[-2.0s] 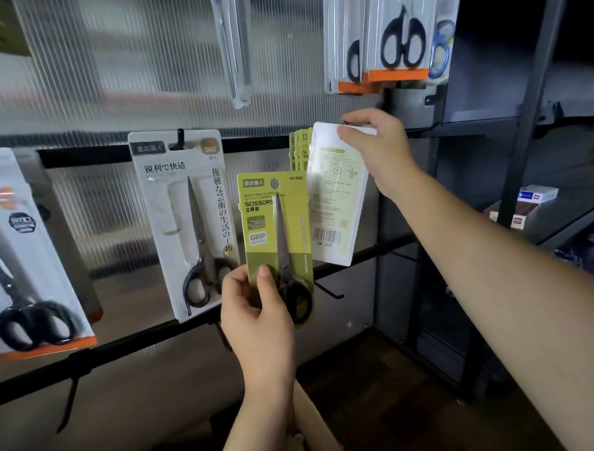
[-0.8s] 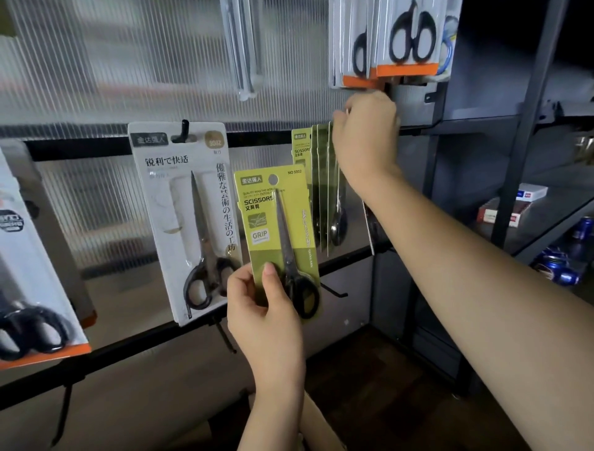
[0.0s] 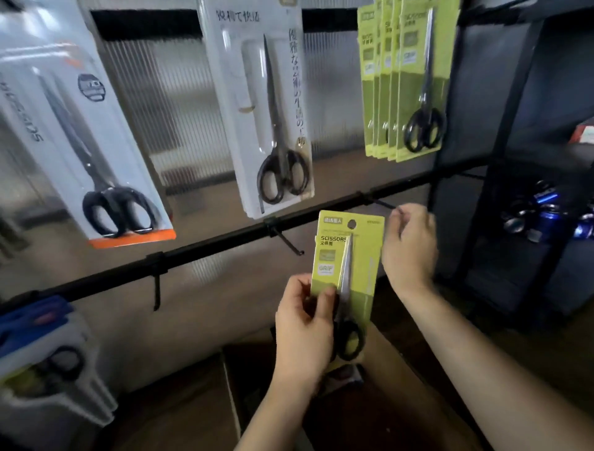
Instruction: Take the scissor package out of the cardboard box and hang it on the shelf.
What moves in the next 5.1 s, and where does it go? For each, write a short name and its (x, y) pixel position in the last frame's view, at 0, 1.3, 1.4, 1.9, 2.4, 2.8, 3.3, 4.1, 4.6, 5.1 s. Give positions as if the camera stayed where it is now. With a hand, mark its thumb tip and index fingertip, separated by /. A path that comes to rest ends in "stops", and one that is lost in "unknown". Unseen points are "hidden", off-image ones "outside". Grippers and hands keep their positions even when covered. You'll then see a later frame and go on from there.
green-carded scissors pack: (345, 284) (165, 361) (164, 347) (172, 316) (173, 310) stops
green-carded scissors pack: hidden hidden hidden hidden outside outside outside outside outside (308, 436)
left hand: (328, 283)/(332, 284) (147, 357)/(146, 368) (144, 343)/(144, 354) (159, 319)/(160, 330) (294, 392)/(288, 375) outside unknown
right hand: (400, 213)/(400, 210) (275, 344)/(276, 333) (273, 346)/(274, 333) (272, 355)/(272, 337) (347, 419)/(336, 398) outside outside outside outside (364, 431)/(344, 418)

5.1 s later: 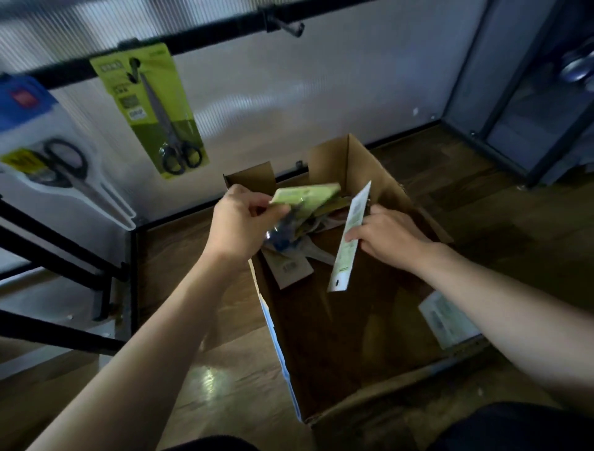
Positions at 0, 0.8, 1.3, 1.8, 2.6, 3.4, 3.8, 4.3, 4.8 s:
green-carded scissors pack: (299, 206) (14, 117) (25, 126) (93, 128) (121, 115) outside outside hidden hidden
green-carded scissors pack: (350, 237) (205, 129) (221, 143) (224, 141) (242, 148) (185, 148) (177, 130) (169, 127) (169, 127)
left hand: (286, 204)/(280, 200) (33, 99)/(47, 120) (61, 108)/(74, 113) (115, 104)/(123, 110) (127, 98)/(131, 103) (95, 127)/(84, 118) (125, 142)/(110, 127) (178, 145)/(167, 132) (343, 195)/(339, 177)
right hand: (355, 238)/(338, 230) (233, 129)/(267, 147) (243, 143)/(266, 160) (251, 144)/(267, 160) (254, 146)/(252, 156) (181, 131)/(193, 145) (178, 118)/(190, 139) (235, 147)/(244, 146) (369, 237)/(368, 223)

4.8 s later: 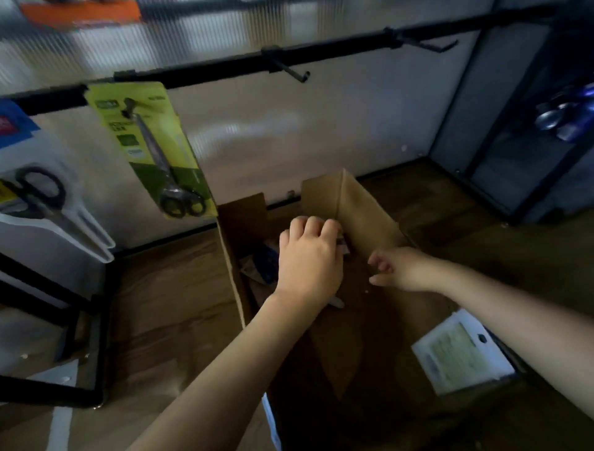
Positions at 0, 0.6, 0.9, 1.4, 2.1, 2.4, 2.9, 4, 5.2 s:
green-carded scissors pack: (461, 353) (453, 362) (450, 364) (430, 350) (347, 267) (354, 259) (355, 256) (346, 239) (268, 178)
green-carded scissors pack: (272, 304) (272, 304) (272, 304) (272, 304) (275, 293) (273, 293) (285, 289) (303, 213) (133, 174)
left hand: (342, 238)/(338, 219) (328, 326)/(329, 297) (329, 325)/(328, 296) (326, 327)/(320, 305) (289, 313)/(288, 303) (285, 314)/(285, 309) (290, 307)/(285, 302) (254, 230)/(258, 216) (151, 178)/(161, 186)
right hand: (366, 278)/(364, 262) (427, 325)/(425, 323) (425, 328)/(421, 320) (409, 327)/(418, 332) (348, 264)/(346, 262) (360, 252)/(358, 262) (362, 250)/(367, 260) (366, 203)/(358, 197) (271, 146)/(264, 156)

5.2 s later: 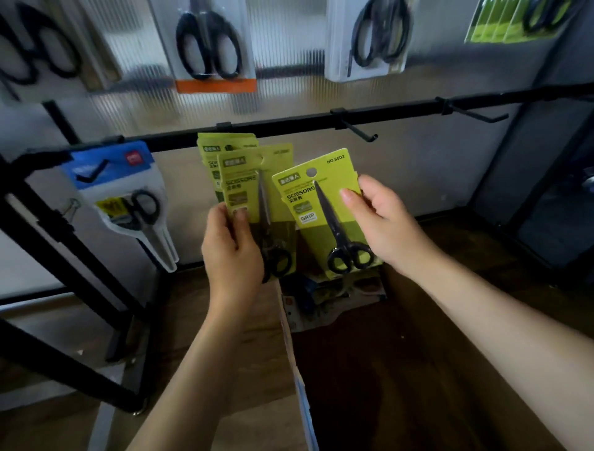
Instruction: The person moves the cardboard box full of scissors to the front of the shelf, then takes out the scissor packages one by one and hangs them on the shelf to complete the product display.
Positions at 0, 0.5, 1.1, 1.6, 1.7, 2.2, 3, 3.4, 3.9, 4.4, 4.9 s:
green-carded scissors pack: (329, 216) (316, 214) (306, 226) (257, 208) (253, 210) (248, 204) (220, 196) stops
green-carded scissors pack: (261, 209) (222, 214) (220, 198) (195, 141) (195, 141) (195, 141) hidden hidden hidden hidden hidden
green-carded scissors pack: (352, 276) (352, 276) (352, 276) (352, 276) (352, 276) (352, 276) (352, 276) (352, 276) (352, 276) (331, 280) (339, 274)
red scissors in blue-topped pouch: (333, 274) (333, 274) (333, 274) (333, 274) (333, 274) (333, 274) (333, 274) (333, 274) (329, 269) (316, 251) (315, 256)
left hand: (240, 208)/(246, 215) (213, 204)/(223, 206) (217, 192)/(225, 195) (197, 205)/(189, 189) (200, 206)/(190, 189) (217, 227)/(212, 221) (341, 277)/(335, 245) (326, 300)/(316, 270) (305, 278)/(306, 269) (300, 244)/(296, 240) (318, 260)/(308, 252)
right hand: (340, 191)/(330, 198) (317, 184)/(303, 185) (306, 195)/(292, 201) (260, 174)/(253, 182) (258, 175)/(251, 184) (253, 179)/(248, 188) (372, 277)/(372, 243) (384, 313)/(370, 282) (378, 304)/(368, 272) (361, 277)/(368, 265) (363, 265)/(358, 267)

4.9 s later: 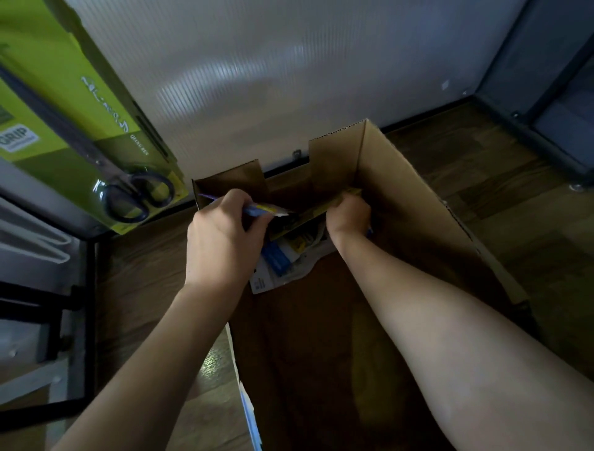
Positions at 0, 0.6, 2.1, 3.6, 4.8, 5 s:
green-carded scissors pack: (311, 214) (347, 202) outside (28, 144) (123, 154) (123, 154)
red scissors in blue-topped pouch: (260, 208) (254, 211) (4, 212) outside outside outside
left hand: (267, 213)/(250, 203) (241, 219)/(229, 178) unknown
right hand: (341, 200)/(334, 201) (367, 171)/(375, 155) outside (80, 148)/(113, 180) (250, 177)/(266, 179) (284, 175)/(297, 178)

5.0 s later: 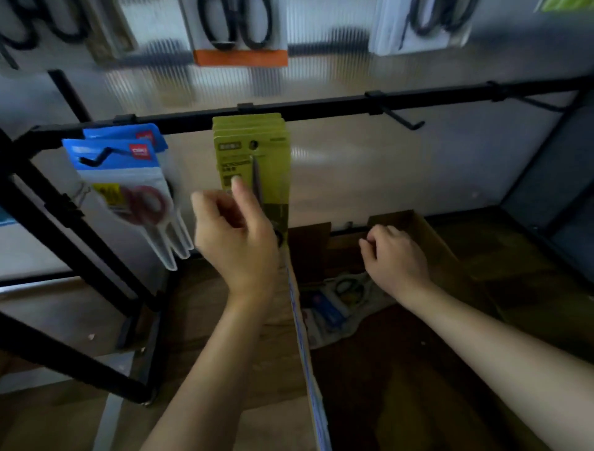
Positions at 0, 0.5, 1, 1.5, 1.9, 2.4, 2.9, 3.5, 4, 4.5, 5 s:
black scissors in blue-topped pouch: (343, 296) (343, 296) (344, 294) (344, 292) (346, 279) (349, 265) (352, 273) (335, 285) (355, 240) (367, 218) (363, 207)
red scissors in blue-topped pouch: (385, 286) (385, 286) (385, 286) (384, 282) (383, 281) (392, 284) (390, 295) (383, 283) (417, 201) (424, 186) (413, 175)
left hand: (230, 181)/(234, 204) (370, 275)/(360, 255) (360, 312)/(322, 283) (339, 295)/(327, 278) (340, 274)/(333, 255) (342, 257)/(338, 243) (346, 259)/(346, 248) (333, 280)/(333, 272) (373, 197)/(380, 186) (386, 169)/(390, 149) (383, 153)/(383, 136)
right hand: (362, 235)/(368, 239) (400, 280)/(398, 269) (395, 313)/(390, 298) (388, 303)/(387, 273) (402, 287)/(399, 284) (413, 258)/(411, 266) (415, 262)/(408, 269) (400, 259)/(385, 252) (420, 163)/(424, 156) (435, 127)/(437, 124) (433, 115)/(431, 108)

